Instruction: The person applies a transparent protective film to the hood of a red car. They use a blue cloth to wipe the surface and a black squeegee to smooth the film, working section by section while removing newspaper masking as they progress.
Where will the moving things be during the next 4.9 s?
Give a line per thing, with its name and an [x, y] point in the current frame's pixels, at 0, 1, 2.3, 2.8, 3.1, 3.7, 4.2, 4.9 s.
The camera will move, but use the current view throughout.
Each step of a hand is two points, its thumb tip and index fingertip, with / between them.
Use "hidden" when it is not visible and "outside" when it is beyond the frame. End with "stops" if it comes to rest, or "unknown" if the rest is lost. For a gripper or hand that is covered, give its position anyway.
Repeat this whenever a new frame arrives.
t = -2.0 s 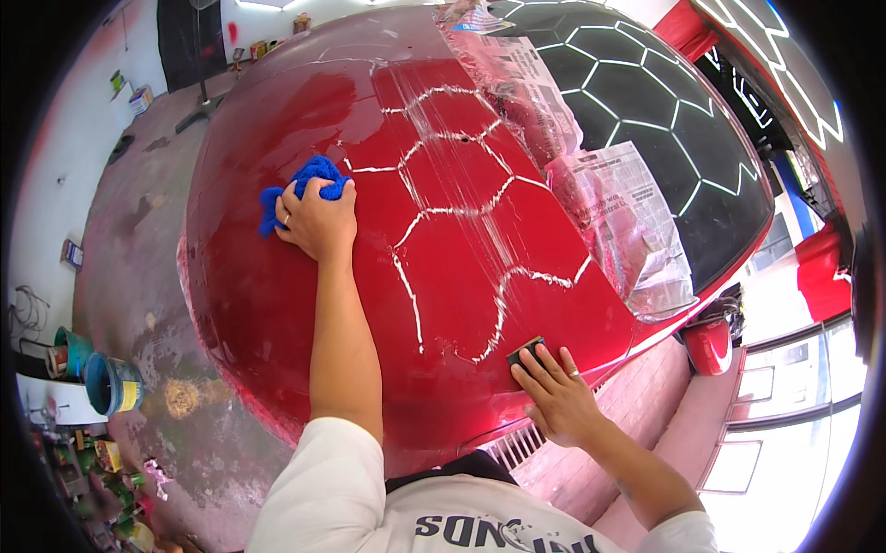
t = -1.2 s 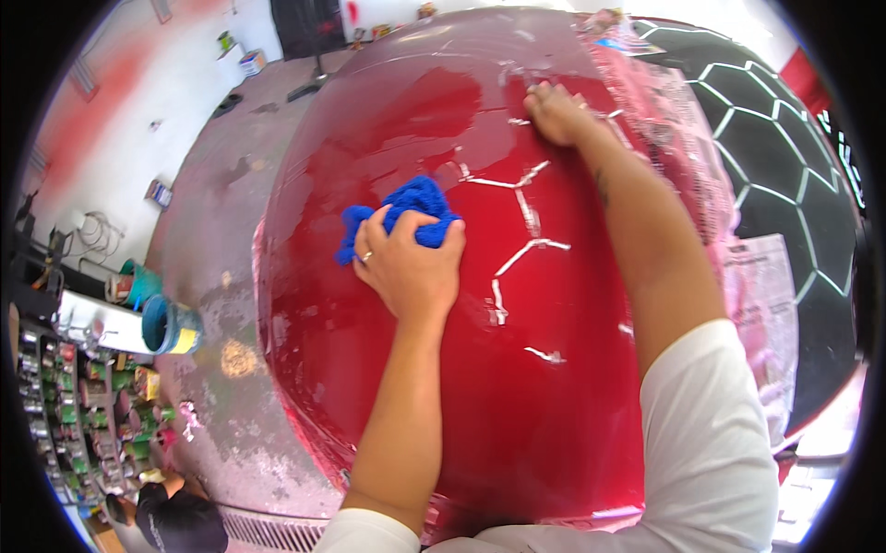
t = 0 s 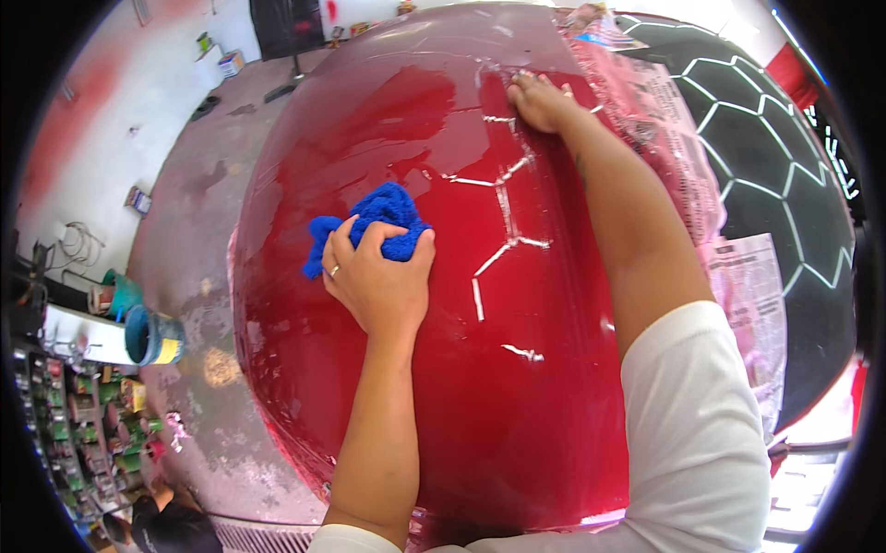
blue microfiber cloth: [371, 227] [573, 353] [661, 393] [411, 336] [483, 417] [675, 409] [531, 359] [449, 314]
black squeegee: [519, 88] [676, 453] [674, 458] [672, 431] [721, 443] [742, 485] [718, 469] [676, 376]
left hand: [421, 237]/[395, 237] [598, 416]/[615, 367] [658, 434]/[664, 419] [482, 353]/[420, 302] [507, 448]/[475, 387] [683, 436]/[694, 407] [552, 376]/[551, 357] [489, 334]/[472, 306]
right hand: [510, 88]/[515, 78] [676, 479]/[697, 436] [672, 467]/[688, 440] [662, 450]/[677, 436] [718, 453]/[725, 446] [731, 498]/[761, 468] [722, 481]/[726, 444] [659, 413]/[666, 374]

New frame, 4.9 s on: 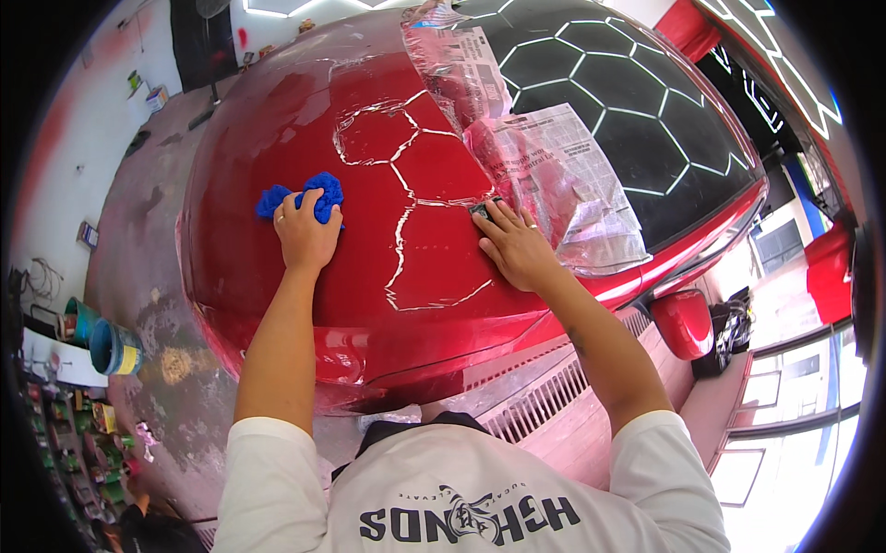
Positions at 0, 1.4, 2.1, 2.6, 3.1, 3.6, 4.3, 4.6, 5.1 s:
blue microfiber cloth: [303, 199] [538, 228] [482, 238] [316, 208] [310, 212] [314, 208] [314, 208] [309, 237] [309, 237]
black squeegee: [486, 212] [628, 336] [572, 272] [529, 280] [518, 307] [583, 264] [588, 266] [571, 283] [543, 310]
left hand: [331, 210]/[317, 193] [533, 264]/[534, 248] [488, 272]/[479, 256] [333, 216]/[313, 205] [330, 216]/[309, 205] [333, 217]/[314, 206] [335, 217]/[315, 204] [386, 231]/[375, 224] [477, 303]/[481, 291]
right hand: [483, 244]/[479, 214] [633, 333]/[639, 316] [563, 288]/[574, 267] [523, 314]/[546, 272] [517, 331]/[534, 293] [615, 265]/[576, 240] [625, 269]/[569, 243] [612, 289]/[546, 252] [587, 322]/[510, 279]

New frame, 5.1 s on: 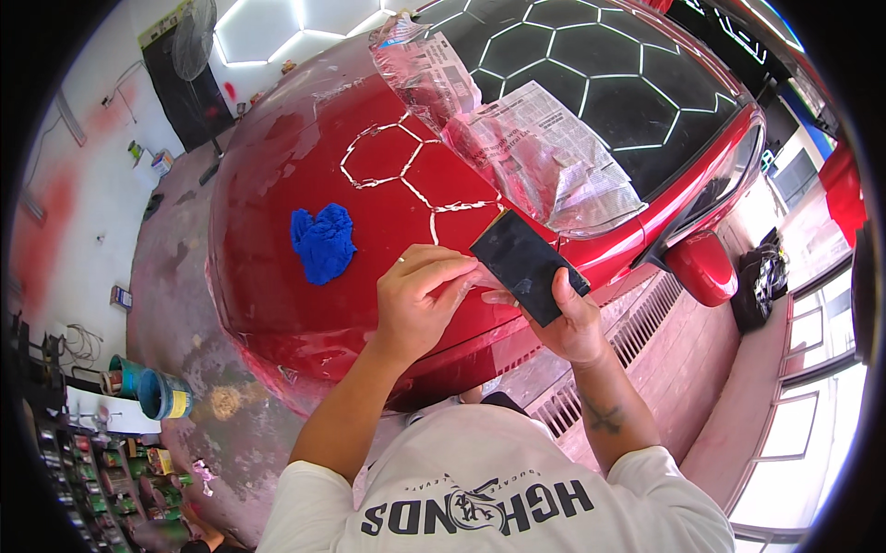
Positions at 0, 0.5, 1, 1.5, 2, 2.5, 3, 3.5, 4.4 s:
blue microfiber cloth: [323, 242] [323, 242] [323, 242] [326, 236] [490, 213] [472, 205] [289, 210] [275, 190] [291, 168]
black squeegee: [527, 267] [516, 267] [630, 270] [643, 290] [635, 294] [592, 217] [526, 261] [414, 138] [391, 103]
left hand: [470, 274]/[468, 261] [359, 262]/[385, 263] [256, 437]/[247, 434] [347, 237]/[320, 201] [518, 273]/[521, 226] [514, 246]/[497, 228] [323, 203]/[305, 204] [317, 187]/[299, 190] [322, 187]/[304, 186]
right hand: [569, 269]/[495, 246] [557, 265]/[488, 245] [634, 278]/[627, 265] [642, 292]/[649, 288] [637, 297]/[643, 264] [613, 206]/[595, 186] [534, 296]/[518, 266] [416, 157]/[413, 139] [386, 110]/[388, 100]

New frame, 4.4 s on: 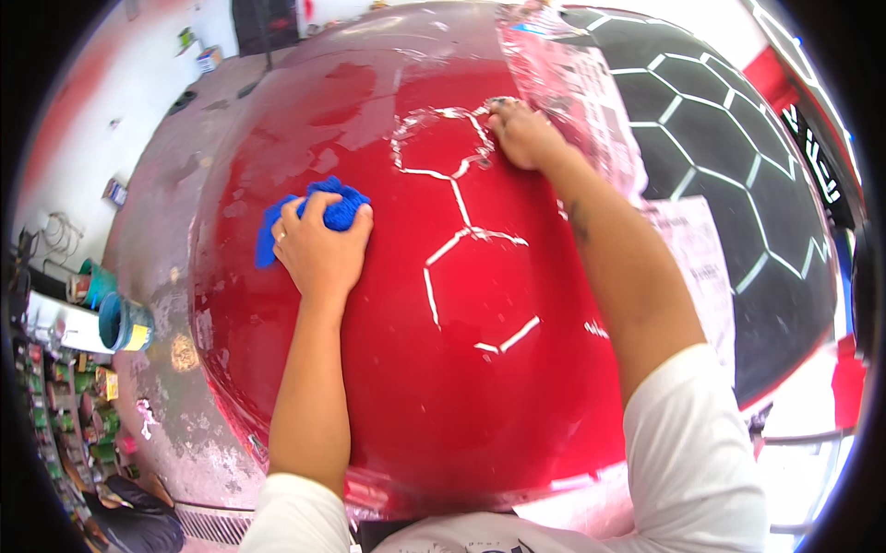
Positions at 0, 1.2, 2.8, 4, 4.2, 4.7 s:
blue microfiber cloth: [313, 214] [304, 208] [288, 219] [288, 218] [289, 217] [277, 228]
black squeegee: [500, 111] [483, 74] [464, 75] [479, 107] [471, 76] [490, 209]
right hand: [492, 118]/[496, 103] [474, 76]/[478, 68] [457, 76]/[466, 67] [468, 120]/[472, 103] [456, 81]/[461, 72] [490, 249]/[493, 209]

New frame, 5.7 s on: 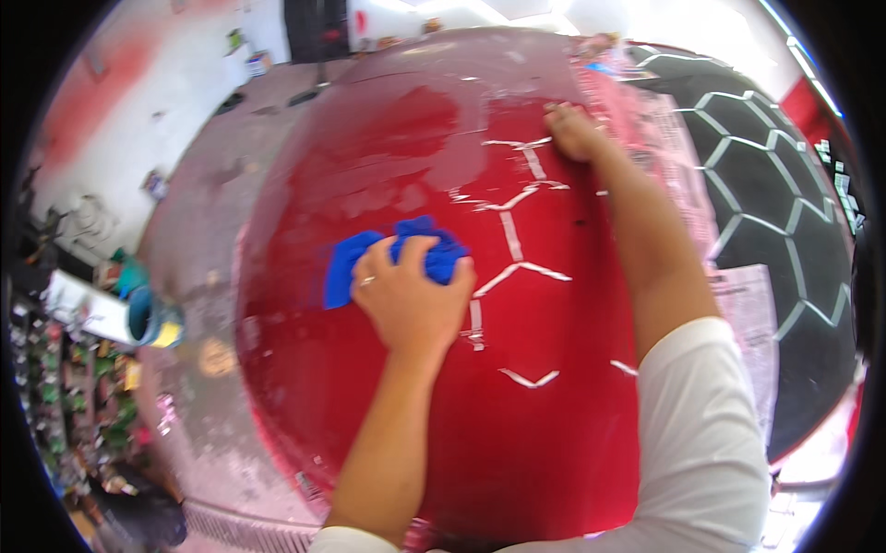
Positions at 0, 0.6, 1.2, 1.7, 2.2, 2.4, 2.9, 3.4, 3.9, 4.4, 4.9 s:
black squeegee: [555, 112] [602, 363] [580, 241] [543, 106] [593, 440] [601, 501] [541, 144] [546, 167] [596, 492] [521, 141] [526, 178]
left hand: [457, 262]/[428, 243] [458, 246]/[429, 228] [465, 251]/[437, 230] [463, 259]/[435, 237] [462, 247]/[433, 227] [470, 249]/[440, 226] [464, 257]/[435, 236] [460, 256]/[432, 234] [468, 249]/[438, 227] [467, 261]/[438, 237] [464, 256]/[435, 232]
right hand: [545, 121]/[548, 113] [587, 407]/[594, 361] [572, 278]/[575, 238] [535, 108]/[539, 101] [571, 487]/[582, 443] [579, 537]/[590, 499] [532, 156]/[537, 135] [536, 190]/[540, 167] [572, 528]/[581, 488] [513, 151]/[517, 134] [522, 204]/[525, 177]

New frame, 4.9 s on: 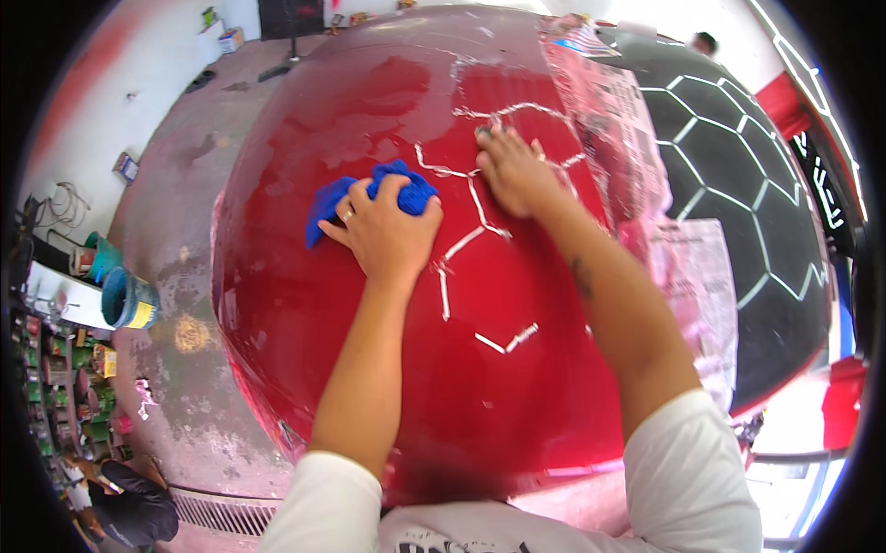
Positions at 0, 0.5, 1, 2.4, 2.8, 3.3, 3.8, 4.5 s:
black squeegee: [487, 135] [552, 423] [498, 99] [469, 113] [468, 89] [536, 437] [468, 124] [524, 308]
right hand: [483, 159]/[486, 135] [534, 465]/[539, 422] [487, 107]/[495, 93] [460, 129]/[467, 109] [456, 101]/[463, 86] [516, 476]/[520, 435] [462, 142]/[469, 123] [520, 355]/[519, 307]

